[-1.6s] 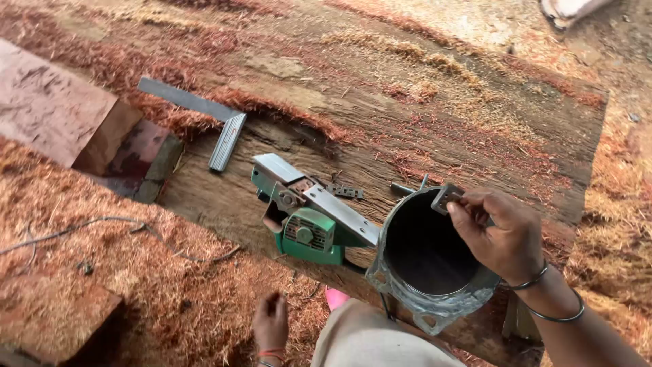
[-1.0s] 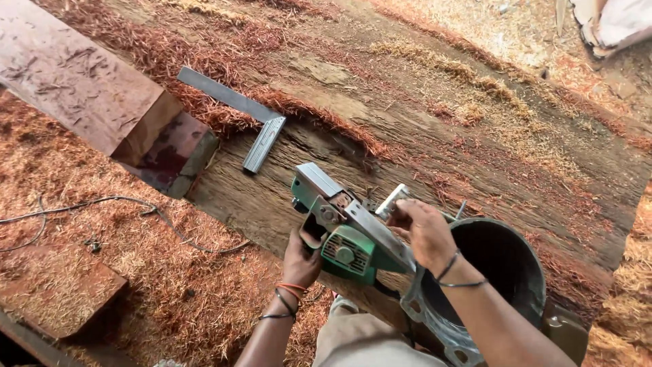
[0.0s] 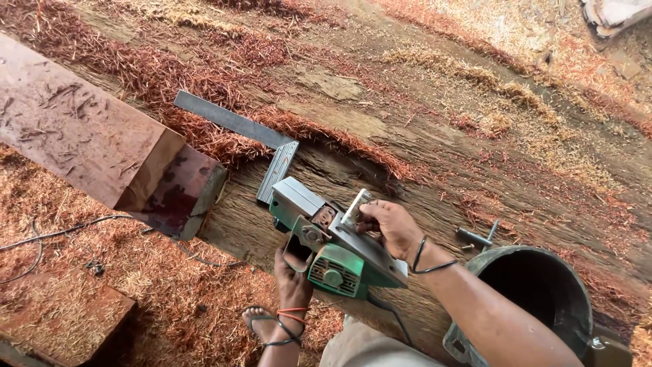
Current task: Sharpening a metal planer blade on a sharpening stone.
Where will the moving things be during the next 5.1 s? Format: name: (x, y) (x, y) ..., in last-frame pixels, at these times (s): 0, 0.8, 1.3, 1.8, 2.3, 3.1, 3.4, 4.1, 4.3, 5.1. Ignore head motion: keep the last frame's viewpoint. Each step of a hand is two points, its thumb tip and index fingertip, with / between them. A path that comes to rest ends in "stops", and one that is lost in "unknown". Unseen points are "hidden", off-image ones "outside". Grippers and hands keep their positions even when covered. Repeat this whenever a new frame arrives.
green electric planer: (331, 245) (333, 232) (334, 234) (343, 242) (344, 244) (339, 244) stops
slotted metal planer blade: (356, 208) (332, 176) (342, 181) (355, 191) stops
left hand: (309, 250)/(300, 241) (309, 248)/(294, 236) (307, 248)/(298, 238) (317, 257)/(310, 251) (321, 257)/(314, 254) (316, 257)/(306, 245) (314, 254)/(304, 245) (316, 256)/(309, 246) stops
right hand: (364, 206)/(363, 213) (343, 179)/(348, 181) (355, 186)/(360, 191) (489, 222)/(492, 220) (485, 241)/(489, 244) (400, 207)/(407, 205) (358, 200)/(363, 192) (425, 243)/(430, 227) (424, 244)/(431, 229) (433, 242)/(434, 238)

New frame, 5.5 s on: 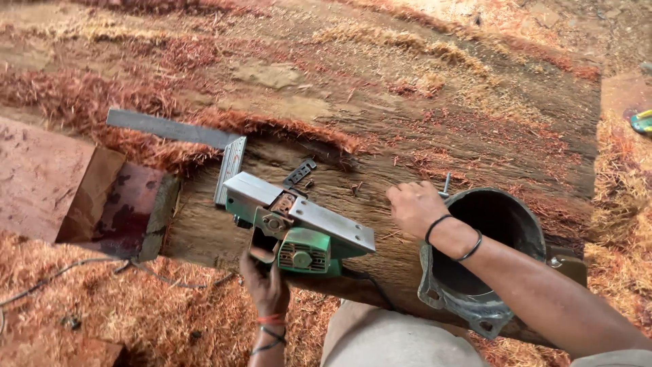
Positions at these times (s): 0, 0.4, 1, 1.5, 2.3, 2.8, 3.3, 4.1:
green electric planer: (295, 230) (344, 283) stops
slotted metal planer blade: hidden (428, 289) outside outside outside outside outside (599, 342)
left hand: (272, 259)/(248, 244) (397, 340)/(379, 306) outside outside outside outside outside (615, 355)/(598, 313)
right hand: (399, 204)/(397, 201) (474, 303)/(457, 251) outside outside outside outside outside (649, 366)/(637, 360)

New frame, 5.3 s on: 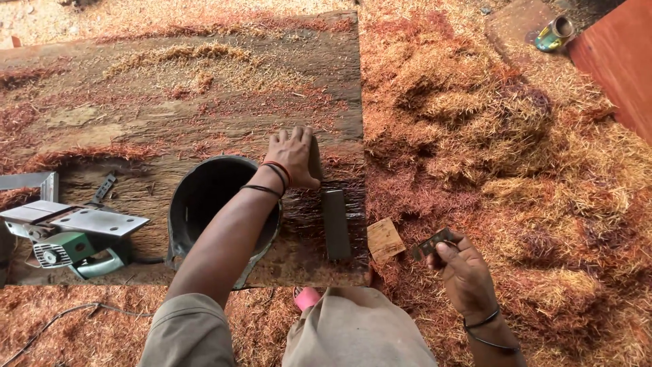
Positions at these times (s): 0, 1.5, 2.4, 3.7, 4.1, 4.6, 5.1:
slotted metal planer blade: (432, 244) (403, 225) (380, 234) (351, 251) (333, 255) (316, 262) (327, 250)
tan sharpening stone: (315, 160) (237, 213) (239, 225) (225, 229) stops
left hand: (315, 187)/(308, 125) (248, 238)/(225, 185) (239, 246)/(230, 196) (352, 261)/(347, 234) (335, 266)/(328, 238) (303, 257)/(296, 236) (264, 206)/(256, 206)
right hand: (442, 246)/(438, 236) (415, 222)/(409, 208) (391, 230)/(387, 216) (345, 286)/(358, 232) (330, 295)/(333, 245) (315, 291)/(321, 244) (322, 270)/(331, 243)

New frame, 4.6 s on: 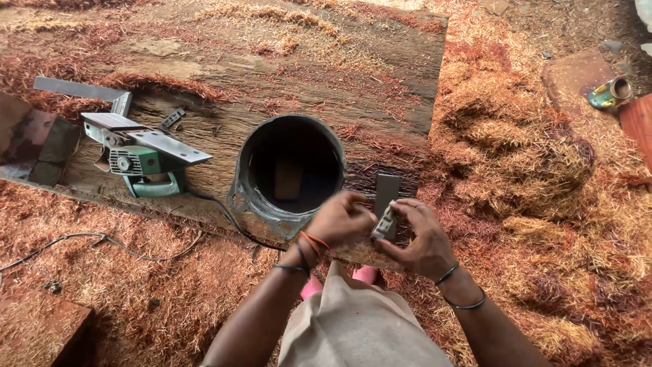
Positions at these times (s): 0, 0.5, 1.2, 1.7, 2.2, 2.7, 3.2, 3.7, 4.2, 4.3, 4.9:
slotted metal planer blade: (385, 221) (383, 220) (386, 217) (383, 194) (384, 193) (386, 194) (390, 188) (379, 220) (382, 204) (385, 189) (379, 220)
left hand: (369, 216)/(362, 197) (325, 169)/(317, 168) (313, 283)/(315, 275) (268, 345)/(258, 339) (275, 313)/(273, 309) (272, 340)/(269, 339) (276, 324)/(274, 323) (276, 324)/(272, 324) (271, 324)/(269, 323) (271, 329)/(266, 326) (274, 328)/(274, 321)
right hand: (379, 246)/(393, 207) (375, 237)/(388, 215) (374, 233)/(386, 224) (369, 210)/(387, 191) (371, 204)/(389, 189) (373, 209)/(389, 196) (376, 201)/(397, 195) (365, 227)/(384, 219) (366, 221)/(384, 216) (371, 200)/(390, 193) (363, 234)/(380, 226)

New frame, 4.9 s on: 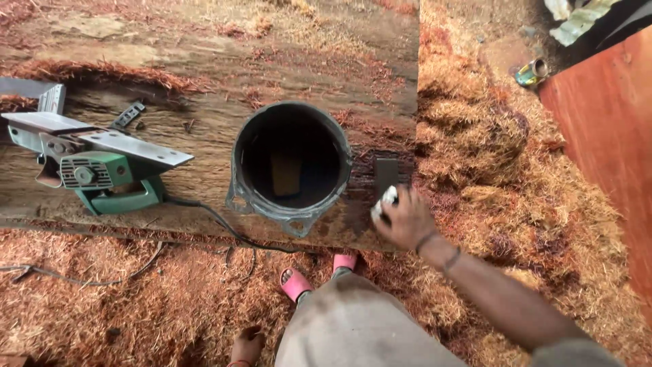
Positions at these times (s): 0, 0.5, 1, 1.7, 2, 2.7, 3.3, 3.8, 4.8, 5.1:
slotted metal planer blade: (384, 204) (388, 169) (390, 191) (403, 173) (402, 159) (403, 166) (394, 205) (383, 183) (378, 209) (374, 190)
right hand: (372, 219)/(384, 209) (376, 182)/(392, 174) (381, 200)/(393, 185) (393, 185)/(404, 176) (391, 173)/(404, 171) (390, 184)/(401, 169) (387, 208)/(397, 196) (371, 198)/(383, 189) (366, 215)/(378, 208) (365, 200)/(378, 192)

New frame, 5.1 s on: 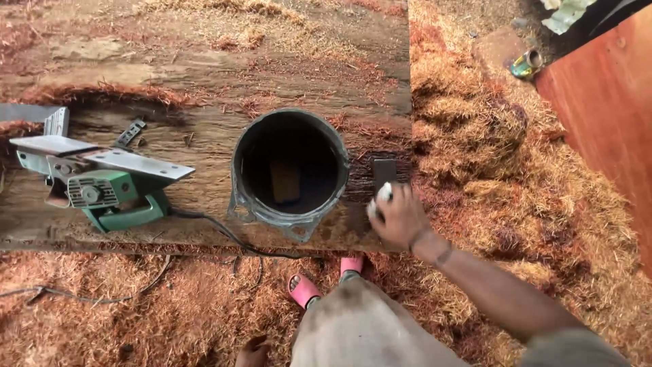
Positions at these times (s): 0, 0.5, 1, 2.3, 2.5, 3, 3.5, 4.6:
slotted metal planer blade: (379, 201) (387, 215) (396, 177) (397, 212) (397, 167) (399, 204) (403, 192) (389, 202)
left hand: (272, 340)/(268, 334) (271, 335)/(267, 327) (276, 340)/(269, 334) (271, 329)/(265, 325) (273, 327)/(266, 320) (276, 327)/(270, 322) (277, 327)/(272, 321) (280, 320)/(275, 314)
right hand: (370, 211)/(384, 202) (375, 232)/(384, 222) (386, 193)/(399, 186) (389, 217)/(394, 201) (389, 179)/(399, 175) (394, 211)/(401, 194) (394, 208)/(401, 194) (379, 214)/(389, 209)

